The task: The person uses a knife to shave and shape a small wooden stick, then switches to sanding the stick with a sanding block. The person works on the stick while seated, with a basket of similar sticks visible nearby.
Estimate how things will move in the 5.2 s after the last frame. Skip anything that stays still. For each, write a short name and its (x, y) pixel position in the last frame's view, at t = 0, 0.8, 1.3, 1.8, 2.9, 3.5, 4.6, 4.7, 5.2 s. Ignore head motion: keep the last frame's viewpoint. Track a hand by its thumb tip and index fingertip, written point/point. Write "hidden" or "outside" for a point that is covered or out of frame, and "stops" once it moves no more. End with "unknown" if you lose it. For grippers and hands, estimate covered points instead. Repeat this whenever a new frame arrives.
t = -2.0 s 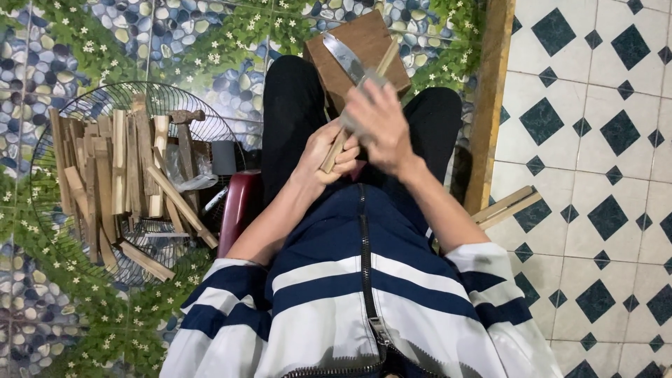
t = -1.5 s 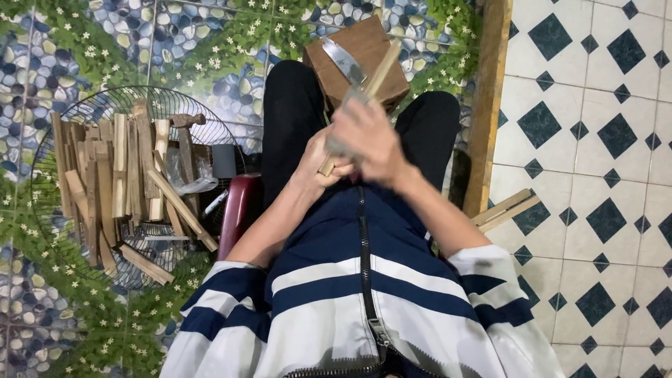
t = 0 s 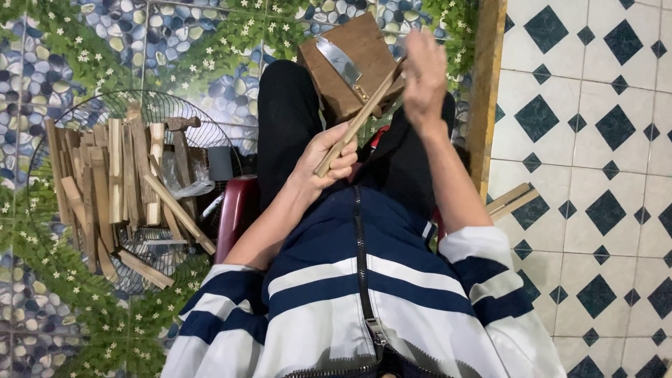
light wooden stick: (362, 116) (353, 112) (354, 109) (348, 112) (344, 113) (345, 112) (369, 103) (368, 103) (370, 118)
gray sanding block: (410, 61) (333, 165) (350, 135) (352, 125) (346, 145) (336, 159) (371, 110) (358, 130) (402, 67)
left hand: (347, 126)/(356, 134) (336, 127)/(349, 134) (334, 118)/(343, 131) (337, 120)/(344, 129) (332, 117)/(341, 107) (331, 120)/(342, 112) (356, 158)/(365, 123) (356, 159)/(362, 122) (358, 166)/(368, 120)
right hand: (413, 62)/(410, 33) (329, 204)/(311, 176) (342, 174)/(330, 139) (342, 155)/(335, 127) (337, 176)/(327, 152) (325, 196)/(317, 173) (373, 151)/(357, 108) (350, 170)/(343, 132) (389, 99)/(383, 65)

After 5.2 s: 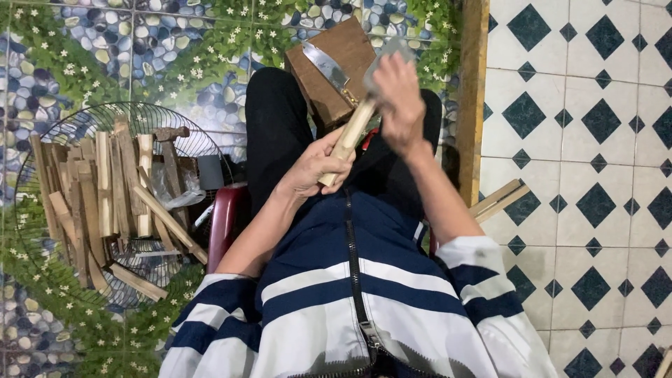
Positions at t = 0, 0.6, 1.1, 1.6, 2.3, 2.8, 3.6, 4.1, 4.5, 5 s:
light wooden stick: (360, 121) (362, 120) (366, 121) (348, 97) (349, 98) (349, 108) (338, 107) (347, 118) (338, 114) (349, 114)
gray sanding block: (388, 69) (394, 66) (407, 54) (337, 162) (346, 154) (375, 80) (329, 146) (380, 76) (322, 168) (413, 44)
left hand: (349, 169)/(358, 123) (352, 171)/(363, 129) (354, 169)/(363, 130) (326, 132)/(341, 120) (333, 126)/(342, 118) (335, 134)/(340, 123) (322, 130)/(333, 115) (336, 135)/(353, 129) (328, 135)/(340, 124) (335, 137)/(351, 131)
right hand: (377, 101)/(370, 69) (390, 87)/(372, 88) (398, 81)/(390, 51) (350, 209)/(320, 174) (345, 185)/(328, 163) (369, 100)/(356, 82) (347, 202)/(310, 167) (371, 96)/(364, 73) (330, 205)/(304, 183) (410, 48)/(407, 26)

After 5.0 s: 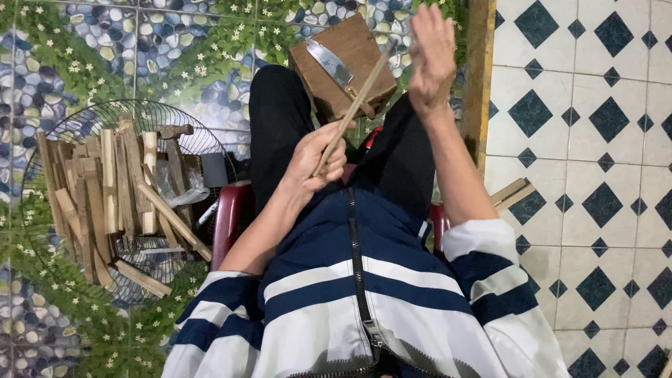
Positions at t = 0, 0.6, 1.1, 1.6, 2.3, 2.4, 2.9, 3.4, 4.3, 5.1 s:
gray sanding block: (419, 37) (340, 132) (346, 128) (391, 67) (376, 100) (360, 129) (364, 112) (356, 117) (359, 110) (355, 118)
left hand: (340, 132)/(355, 126) (336, 132)/(347, 125) (324, 123)/(337, 120) (343, 136)/(352, 121) (343, 136)/(347, 120) (338, 134)/(349, 122) (337, 133)/(343, 119) (331, 126)/(338, 110) (331, 125)/(336, 108) (335, 131)/(341, 115)
right hand: (416, 42)/(413, 18) (344, 180)/(316, 143) (337, 166)/(320, 138) (376, 92)/(371, 69) (362, 130)/(352, 102) (345, 169)/(335, 138) (354, 139)/(345, 114) (346, 150)/(335, 122) (349, 137)/(339, 113) (341, 140)/(333, 119)

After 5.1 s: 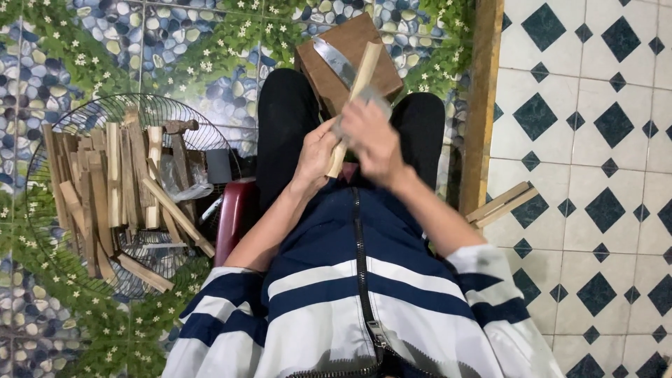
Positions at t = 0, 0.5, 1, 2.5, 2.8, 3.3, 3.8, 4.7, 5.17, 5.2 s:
gray sanding block: (361, 119) (402, 64) (374, 93) (376, 75) (353, 105) (383, 77) (340, 124) (355, 105) (357, 98) (360, 95)
left hand: (341, 131)/(346, 116) (349, 137)/(354, 122) (344, 133)/(355, 118) (346, 131)/(362, 123) (337, 136)/(339, 138) (334, 131)/(356, 122) (330, 135)/(341, 132) (338, 131)/(332, 142) (340, 124)/(344, 131) (340, 124)/(345, 130)
right hand: (346, 141)/(339, 120) (392, 80)/(381, 60) (367, 118)/(352, 100) (379, 96)/(362, 90) (342, 131)/(336, 110) (369, 96)/(367, 70) (341, 149)/(324, 132) (342, 130)/(336, 108) (344, 129)/(337, 101) (346, 121)/(342, 94)

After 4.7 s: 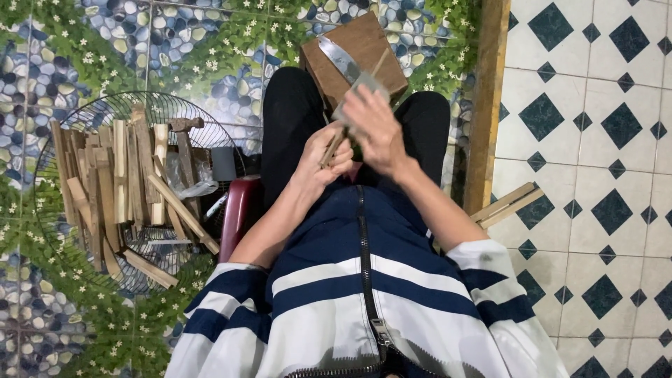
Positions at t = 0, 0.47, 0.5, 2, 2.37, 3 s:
gray sanding block: (360, 104) (363, 97) (365, 95) (397, 62) (341, 135) (343, 133)
left hand: (343, 130)/(337, 141) (345, 123)/(349, 130) (345, 123)/(350, 129) (348, 130)/(366, 121) (347, 127)/(349, 133) (343, 164)/(351, 140)
right hand: (347, 129)/(341, 107) (349, 128)/(342, 101) (351, 120)/(347, 93) (381, 86)/(376, 55) (342, 172)/(322, 144) (333, 177)/(319, 150)

